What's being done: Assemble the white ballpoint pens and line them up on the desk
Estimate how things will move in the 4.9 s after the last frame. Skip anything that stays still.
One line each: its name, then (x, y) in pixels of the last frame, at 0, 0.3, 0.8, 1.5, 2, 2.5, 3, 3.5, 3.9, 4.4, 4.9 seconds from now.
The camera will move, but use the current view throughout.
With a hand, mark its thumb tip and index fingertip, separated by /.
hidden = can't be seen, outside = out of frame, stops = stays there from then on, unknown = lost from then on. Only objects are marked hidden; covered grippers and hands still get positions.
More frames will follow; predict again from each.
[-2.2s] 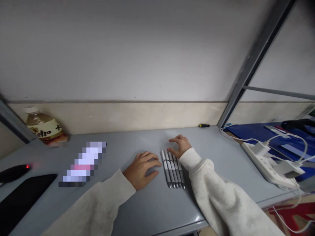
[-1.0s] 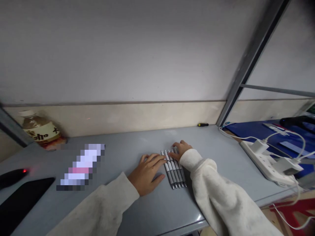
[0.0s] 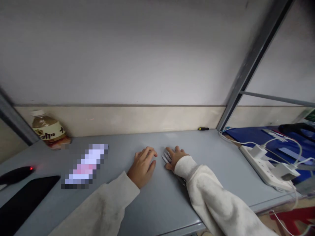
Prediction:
bunch of white ballpoint pens: (172, 164) (172, 161) (171, 158) (158, 146) (157, 153) (154, 157) (153, 156) (153, 155) (150, 154) (150, 155) (150, 159)
left hand: (153, 161)/(157, 159) (153, 161)/(157, 160) (154, 161)/(158, 159) (161, 164)/(160, 153) (161, 167)/(164, 162) (160, 168)/(162, 157) (158, 164)/(163, 154) (157, 163)/(159, 161) (153, 162)/(154, 159) (153, 162)/(153, 162) (155, 160)/(153, 164)
right hand: (166, 168)/(166, 150) (172, 166)/(166, 146) (172, 162)/(166, 153) (151, 138)/(155, 130) (144, 153)/(152, 149) (144, 162)/(150, 156) (135, 161)/(145, 155) (142, 157)/(145, 151) (140, 153)/(147, 151) (139, 159)/(146, 151) (138, 150)/(146, 147)

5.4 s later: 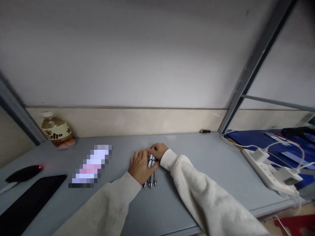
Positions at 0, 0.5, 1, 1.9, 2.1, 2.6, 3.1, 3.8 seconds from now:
white ballpoint pen with grey grip: hidden (158, 163) (159, 169) (164, 169) (164, 168) (163, 158) (161, 157) (161, 154)
left hand: (155, 162)/(150, 158) (153, 159)/(150, 155) (152, 165)/(153, 155) (154, 169)/(156, 159) (152, 170)/(156, 160) (159, 165)/(161, 156) (154, 157)/(156, 160) (151, 155)/(151, 161)
right hand: (145, 150)/(148, 154) (156, 159)/(153, 152) (156, 164)/(153, 157) (168, 161)/(160, 161) (166, 164)/(163, 162) (170, 157)/(169, 160) (169, 158)/(171, 165) (166, 157)/(165, 152)

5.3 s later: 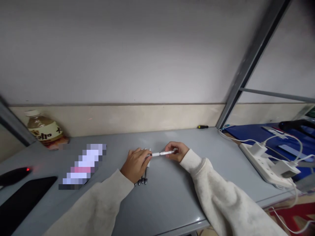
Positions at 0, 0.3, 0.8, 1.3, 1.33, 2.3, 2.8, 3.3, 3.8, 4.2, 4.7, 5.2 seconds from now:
white ballpoint pen with grey grip: (158, 154) (157, 155) (160, 151) (162, 148) (162, 148) (157, 154) stops
left hand: (151, 156)/(152, 158) (151, 157)/(152, 159) (149, 155)/(155, 149) (147, 153)/(153, 152) (148, 153)/(153, 152) (150, 157)/(151, 159) (150, 155)/(152, 157) (150, 156)/(152, 157) (151, 156)/(153, 157) (151, 156)/(153, 157) (151, 156)/(153, 158) (148, 156)/(148, 164)
right hand: (164, 158)/(164, 153) (163, 156)/(163, 157) (169, 153)/(165, 152) (173, 149)/(170, 146) (173, 149)/(169, 146) (162, 157)/(164, 153) (161, 153)/(163, 155) (162, 156)/(164, 153) (162, 157)/(164, 153) (163, 155)/(164, 156) (161, 159)/(163, 152) (161, 154)/(162, 156)

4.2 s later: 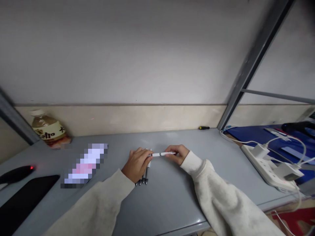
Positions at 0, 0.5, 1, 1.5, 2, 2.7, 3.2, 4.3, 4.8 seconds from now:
white ballpoint pen with grey grip: (158, 155) (157, 155) (157, 156) (166, 151) (173, 155) (175, 156) (176, 161) (176, 166) (177, 167)
left hand: (151, 156)/(154, 158) (152, 157)/(153, 159) (149, 157)/(149, 165) (155, 159)/(155, 158) (148, 158)/(147, 160) (152, 164)/(154, 163) (154, 167)/(158, 167) (154, 169)/(154, 169) (152, 170)/(157, 167)
right hand: (164, 156)/(164, 156) (162, 160)/(164, 152) (162, 155)/(163, 157) (170, 141)/(167, 142) (172, 139)/(171, 135) (172, 140)/(171, 137) (167, 151)/(168, 147) (170, 153)/(171, 150) (172, 139)/(183, 149)

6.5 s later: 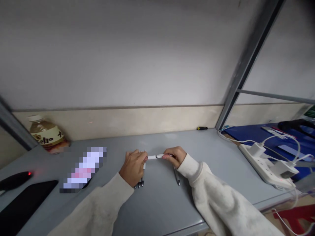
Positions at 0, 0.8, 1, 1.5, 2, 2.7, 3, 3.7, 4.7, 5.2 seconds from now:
white ballpoint pen with grey grip: (153, 157) (155, 155) (156, 156) (156, 156) (156, 157) (157, 157) (159, 154) (160, 152) (160, 153) (158, 155)
left hand: (144, 158)/(146, 165) (147, 156)/(147, 163) (149, 156)/(148, 162) (150, 158)/(150, 162) (151, 159)/(153, 160) (150, 158)/(151, 161) (149, 158)/(153, 156) (147, 155)/(152, 155) (147, 156)/(153, 155) (150, 159)/(152, 159)
right hand: (161, 155)/(164, 162) (162, 157)/(161, 152) (162, 154)/(163, 155) (163, 158)/(161, 154) (165, 157)/(163, 155) (166, 157)/(164, 157) (168, 154)/(164, 152) (171, 149)/(168, 149) (171, 149)/(168, 149) (167, 154)/(163, 153)

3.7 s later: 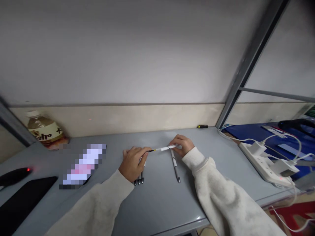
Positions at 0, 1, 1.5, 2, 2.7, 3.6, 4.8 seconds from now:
white ballpoint pen with grey grip: (160, 149) (160, 150) (158, 153) (157, 153) stops
left hand: (147, 152)/(152, 152) (147, 153)/(153, 152) (150, 156)/(152, 156) (150, 156)/(152, 158) (149, 155)/(151, 157) (150, 155)/(152, 158) (147, 154)/(148, 161)
right hand: (171, 147)/(168, 147) (171, 146)/(168, 146) (167, 151)/(164, 151) (163, 154)/(163, 154) (163, 155)/(164, 148) (163, 155)/(165, 154) (162, 152)/(164, 158)

